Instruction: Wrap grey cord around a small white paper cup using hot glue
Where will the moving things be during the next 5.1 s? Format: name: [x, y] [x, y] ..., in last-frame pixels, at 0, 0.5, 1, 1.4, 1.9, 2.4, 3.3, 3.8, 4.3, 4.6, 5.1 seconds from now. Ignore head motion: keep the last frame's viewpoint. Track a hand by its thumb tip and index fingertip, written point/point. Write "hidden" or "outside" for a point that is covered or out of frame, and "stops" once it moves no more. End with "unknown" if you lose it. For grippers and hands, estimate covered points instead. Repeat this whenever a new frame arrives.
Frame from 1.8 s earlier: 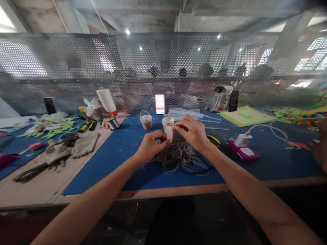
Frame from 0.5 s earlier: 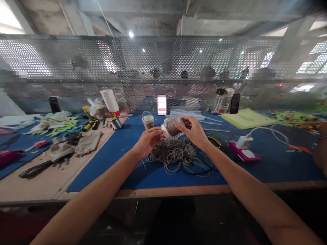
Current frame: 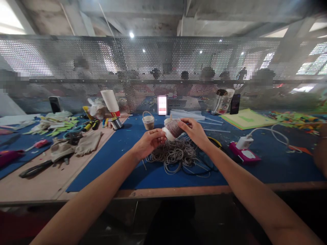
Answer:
white paper cup wrapped in grey cord: [172, 129] [172, 128] [170, 127] [172, 131] [172, 131] [167, 126] [170, 127] [167, 126] [167, 127] [166, 127] [163, 125]
blue hot glue gun: hidden hidden [188, 129] [188, 129] [188, 129] [188, 129] [188, 129] [196, 130] [196, 124] [198, 107] [183, 119]
left hand: [165, 133]/[164, 134] [166, 135]/[166, 134] [166, 134]/[167, 133] [170, 138]/[170, 136] [168, 135]/[169, 135] [163, 131]/[164, 130] [165, 131]/[165, 131] [163, 130]/[163, 129] [162, 129]/[161, 129] [161, 129]/[161, 129] [160, 128]/[158, 127]
right hand: [179, 123]/[179, 122] [179, 123]/[180, 119] [178, 127]/[177, 117] [177, 128]/[176, 127] [182, 127]/[176, 125] [178, 127]/[177, 124] [176, 127]/[176, 120] [198, 128]/[204, 133] [198, 126]/[202, 131] [196, 114]/[198, 114] [179, 126]/[180, 129]

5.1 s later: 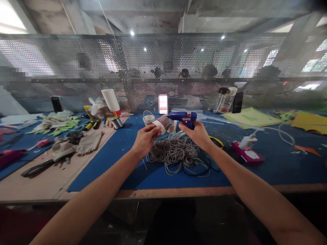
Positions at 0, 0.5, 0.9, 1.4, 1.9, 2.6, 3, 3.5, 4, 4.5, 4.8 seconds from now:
blue hot glue gun: [185, 118] [180, 123] stops
left hand: [161, 127]/[159, 127] [160, 126]/[157, 126] [160, 126]/[157, 126] [160, 125]/[158, 126] [159, 126]/[157, 126] [158, 125]/[156, 126] [157, 125]/[155, 125] [156, 124]/[155, 125] [155, 124]/[154, 125] [159, 125]/[157, 126] [160, 126]/[158, 127]
right hand: [180, 126]/[181, 129] [175, 129]/[178, 132] stops

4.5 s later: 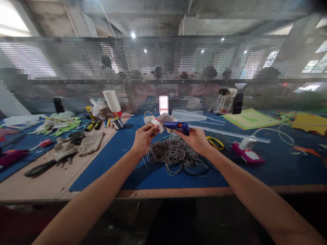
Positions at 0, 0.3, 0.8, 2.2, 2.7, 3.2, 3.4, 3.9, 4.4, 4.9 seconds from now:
blue hot glue gun: [180, 127] [180, 127] [180, 126] [182, 125] [181, 126] [181, 126] [181, 126] [181, 126] [182, 121] [191, 120]
left hand: [160, 126]/[158, 126] [161, 127]/[159, 128] [162, 129]/[161, 128] [164, 132]/[162, 131] [163, 130]/[161, 130] [163, 131]/[161, 130] [163, 132]/[161, 131] [162, 131]/[160, 131] [160, 127]/[158, 128] [160, 128]/[157, 128]
right hand: [177, 131]/[179, 130] [178, 131]/[179, 129] [178, 131]/[179, 129] [178, 130]/[181, 130] [178, 130]/[181, 129] [178, 130]/[181, 126] [178, 130]/[181, 127] [178, 131]/[181, 128] [180, 127]/[183, 130] [192, 126]/[193, 128]

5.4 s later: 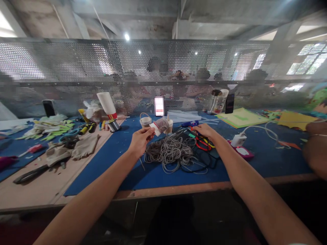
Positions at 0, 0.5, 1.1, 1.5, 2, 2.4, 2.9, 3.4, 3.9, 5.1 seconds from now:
white paper cup wrapped in grey cord: [159, 127] [160, 126] [163, 125] [161, 124] [162, 123] [162, 124] [163, 127] [166, 129] [169, 129] [170, 133]
left hand: [157, 129]/[154, 130] [157, 129]/[155, 130] [158, 130]/[157, 129] [158, 129]/[155, 129] [158, 129]/[155, 129] [158, 130]/[157, 129] [161, 133]/[160, 131] [163, 135]/[162, 133] [164, 135]/[162, 134] [164, 137]/[163, 136]
right hand: [193, 128]/[195, 134] [195, 128]/[198, 132] [170, 137]/[168, 133] [173, 132]/[172, 132] [169, 136]/[168, 136] [171, 135]/[171, 134] [172, 128]/[169, 127] [170, 120]/[168, 120] [171, 117]/[170, 117] [175, 115]/[175, 116]

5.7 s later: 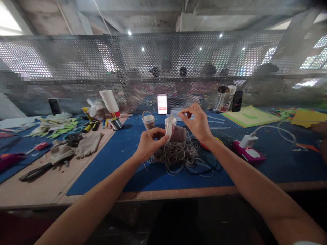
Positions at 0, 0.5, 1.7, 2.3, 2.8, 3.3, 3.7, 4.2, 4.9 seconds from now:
white paper cup wrapped in grey cord: [175, 133] [176, 134] [177, 136] [174, 128] [170, 125] [168, 124] [170, 127] [171, 129] [173, 135]
left hand: [169, 137]/[168, 136] [169, 137]/[168, 137] [171, 139]/[168, 137] [166, 133]/[165, 131] [163, 129]/[163, 128] [161, 129]/[161, 127] [164, 130]/[164, 130] [164, 132]/[165, 131] [169, 135]/[167, 134]
right hand: [181, 114]/[180, 115] [181, 115]/[180, 116] [178, 122]/[178, 122] [184, 113]/[181, 114] [176, 122]/[174, 120] [175, 130]/[174, 118] [177, 124]/[172, 116] [176, 124]/[176, 124] [179, 123]/[176, 121]

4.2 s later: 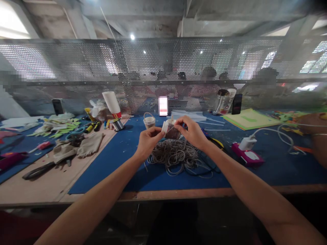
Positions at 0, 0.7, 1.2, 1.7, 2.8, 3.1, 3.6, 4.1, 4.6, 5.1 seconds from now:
right hand: [176, 126]/[176, 126] [179, 125]/[176, 122] [179, 125]/[179, 123] [179, 125]/[178, 122] [176, 135]/[178, 121] [177, 137]/[175, 122] [177, 136]/[175, 121] [177, 136]/[176, 121] [175, 138]/[175, 122] [174, 137]/[175, 123]

